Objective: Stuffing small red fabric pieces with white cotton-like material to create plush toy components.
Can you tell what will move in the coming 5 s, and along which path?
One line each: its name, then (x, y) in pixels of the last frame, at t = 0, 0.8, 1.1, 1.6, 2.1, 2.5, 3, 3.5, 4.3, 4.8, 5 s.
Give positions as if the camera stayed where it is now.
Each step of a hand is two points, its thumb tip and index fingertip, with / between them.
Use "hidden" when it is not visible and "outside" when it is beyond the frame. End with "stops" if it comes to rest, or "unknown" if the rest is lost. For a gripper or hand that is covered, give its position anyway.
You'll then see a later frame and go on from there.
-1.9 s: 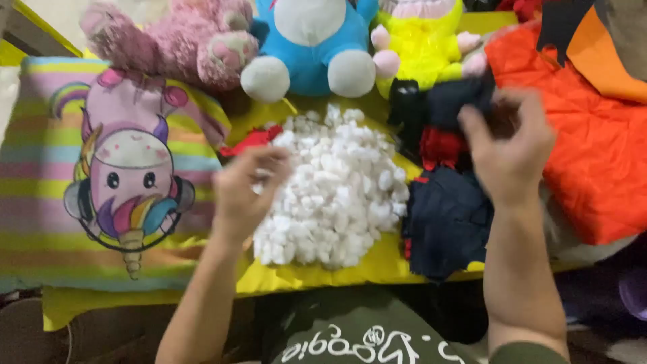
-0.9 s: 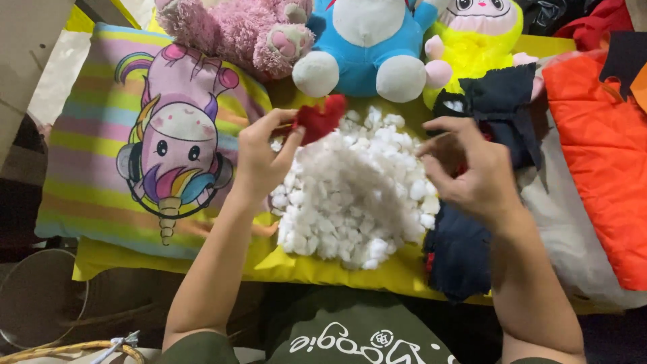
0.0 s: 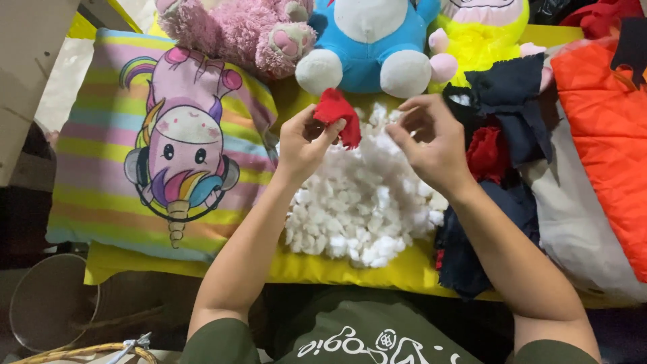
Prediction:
small red fabric pouch: (338, 116) (339, 124) (340, 126) (347, 130) (330, 123) (323, 123) (341, 129) (343, 137) (345, 135) (335, 135) (326, 127)
small white cotton tuft: hidden hidden hidden hidden hidden hidden (365, 113) (357, 129) (356, 125) hidden hidden
left hand: (343, 122)/(338, 121) (336, 126)/(331, 133) (337, 129)/(338, 135) (342, 127)/(343, 125) (321, 116)/(326, 113) (314, 117)/(321, 111) (338, 123)/(339, 119) (348, 130)/(351, 126) (343, 131)/(346, 127) (334, 127)/(339, 126) (322, 120)/(326, 116)
right hand: (385, 126)/(402, 109) (359, 120)/(356, 124) (356, 124)/(350, 134) (361, 121)/(356, 134) (382, 125)/(383, 111) (379, 131)/(374, 120) (372, 123)/(369, 108) (362, 132)/(362, 130) (357, 129)/(355, 116) (360, 143)/(341, 120) (363, 115)/(363, 102)

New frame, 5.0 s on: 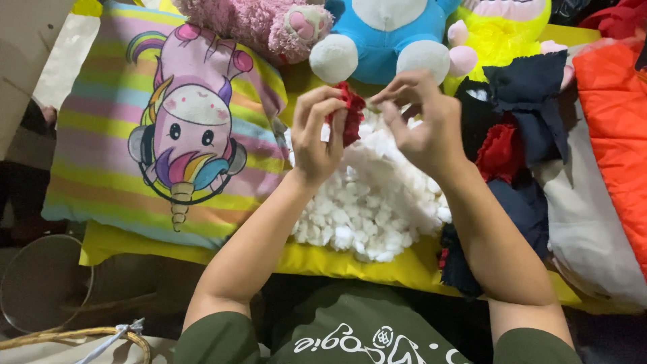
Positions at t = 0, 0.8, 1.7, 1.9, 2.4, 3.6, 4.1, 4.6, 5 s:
small red fabric pouch: (349, 113) (355, 114) (351, 118) (352, 116) (357, 120) (360, 125) (357, 119) (356, 123) (358, 124)
white cotton clump: hidden (380, 98) (364, 116) (361, 122) (361, 117) (378, 122) (371, 119) (369, 128) (372, 123)
left hand: (343, 107)/(348, 102) (351, 108)/(354, 105) (349, 108)/(354, 107) (349, 106)/(354, 106) (354, 112)/(358, 109) (363, 118)/(367, 118) (359, 114)/(363, 111) stops
right hand: (385, 104)/(388, 90) (391, 101)/(390, 92) (368, 117)/(363, 107) (367, 120)/(358, 115) (370, 116)/(369, 113) (382, 120)/(374, 114) (383, 122)/(373, 116) (382, 152)/(368, 147) (387, 124)/(384, 104)

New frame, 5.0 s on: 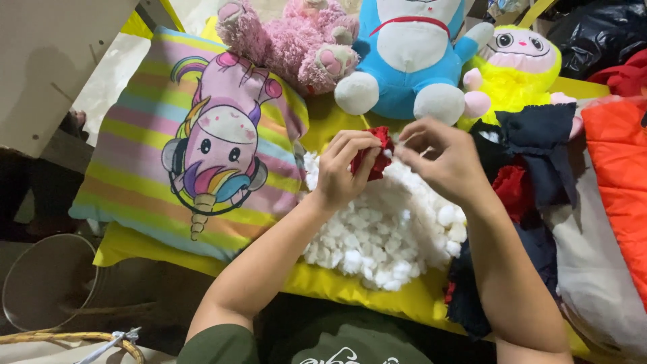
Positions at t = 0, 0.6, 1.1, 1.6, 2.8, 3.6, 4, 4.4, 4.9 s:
white cotton clump: (388, 153) (379, 155) (382, 157) (379, 155) (390, 141) (384, 138) (393, 153) (394, 153) (404, 153)
left hand: (378, 144)/(381, 143) (376, 146)/(379, 145) (375, 144)/(377, 145) (373, 147)/(377, 144) (370, 148)/(369, 134) (369, 147)/(362, 140) (372, 154)/(366, 147) stops
right hand: (401, 154)/(399, 136) (387, 152)/(391, 149) (392, 157)/(385, 136) (383, 163)/(381, 147) (403, 139)/(411, 130) (389, 157)/(393, 149) (407, 159)/(401, 156) (407, 156)/(401, 162) (421, 142)/(413, 141)

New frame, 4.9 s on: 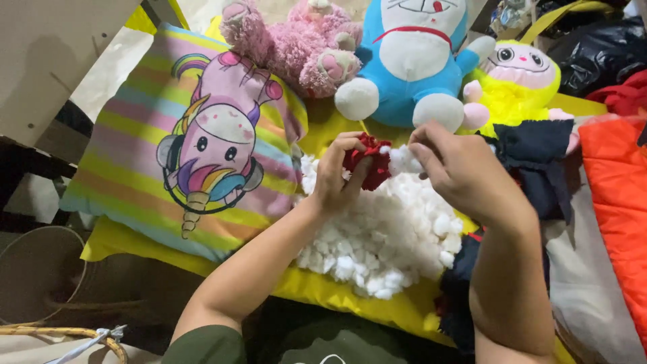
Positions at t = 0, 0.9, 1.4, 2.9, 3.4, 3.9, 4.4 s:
small red fabric pouch: (369, 162) (381, 168) (373, 168) (374, 181) (377, 181) (374, 178) (375, 172)
white cotton clump: (402, 159) (434, 163) (420, 195) hidden hidden hidden hidden
left hand: (370, 157)/(365, 150) (383, 170)/(375, 157) (375, 168)/(363, 156) (374, 172)/(370, 163) (378, 167)/(386, 154) (385, 176)/(378, 148) (391, 173)/(375, 137)
right hand: (420, 148)/(412, 147) (473, 166)/(454, 149) (438, 193)/(436, 189) (413, 208)/(384, 168) (416, 207)/(391, 174) (409, 196)/(383, 178) (419, 178)/(398, 166)

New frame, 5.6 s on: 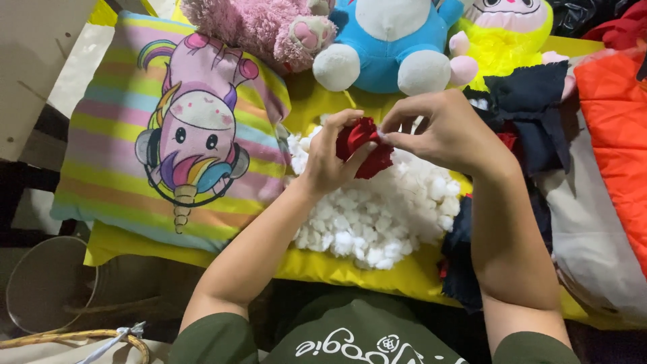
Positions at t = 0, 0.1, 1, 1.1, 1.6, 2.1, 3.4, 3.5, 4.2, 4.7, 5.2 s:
small red fabric pouch: (365, 148) (364, 147) (367, 153) (367, 146) (374, 152) (355, 127) (358, 134) (358, 135) (362, 139) (366, 143) (363, 144)
small white cotton tuft: hidden hidden hidden hidden hidden hidden (394, 112) (393, 112) (395, 121) (382, 118) (379, 125)
left hand: (373, 143)/(357, 110) (376, 145)/(356, 110) (386, 154)/(364, 115) (387, 153)/(363, 106) (385, 150)/(372, 133) (355, 125)/(350, 123) (356, 134)/(344, 113) (356, 134)/(343, 113) (360, 138)/(348, 115) (361, 146)/(354, 119) (361, 146)/(352, 119)
right hand: (392, 137)/(381, 131) (387, 131)/(382, 126) (390, 157)/(367, 144) (396, 148)/(374, 134) (382, 172)/(367, 154) (401, 139)/(396, 117) (416, 118)/(399, 98) (419, 122)/(395, 99) (402, 117)/(401, 109) (383, 126)/(378, 107) (389, 130)/(380, 118)

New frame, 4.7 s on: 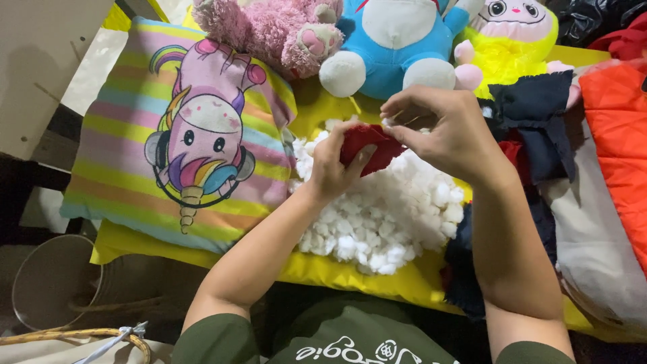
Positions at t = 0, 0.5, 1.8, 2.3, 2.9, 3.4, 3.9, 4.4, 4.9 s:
small red fabric pouch: (371, 147) (369, 148) (366, 156) (370, 154) (372, 157) (372, 158) stops
small white cotton tuft: (388, 122) (385, 129) hidden (380, 137) hidden hidden hidden hidden hidden
left hand: (367, 150)/(360, 124) (366, 150)/(358, 123) (369, 157)/(361, 138) (373, 151)/(369, 136) (377, 151)/(375, 135) (376, 154)/(377, 139) stops
right hand: (389, 130)/(384, 112) (395, 134)/(386, 122) (391, 148)/(387, 141) (389, 145)/(382, 134) (394, 144)/(382, 142) (396, 149)/(382, 147) (392, 147)/(379, 152) (389, 148)/(379, 146) (381, 168)/(360, 157)

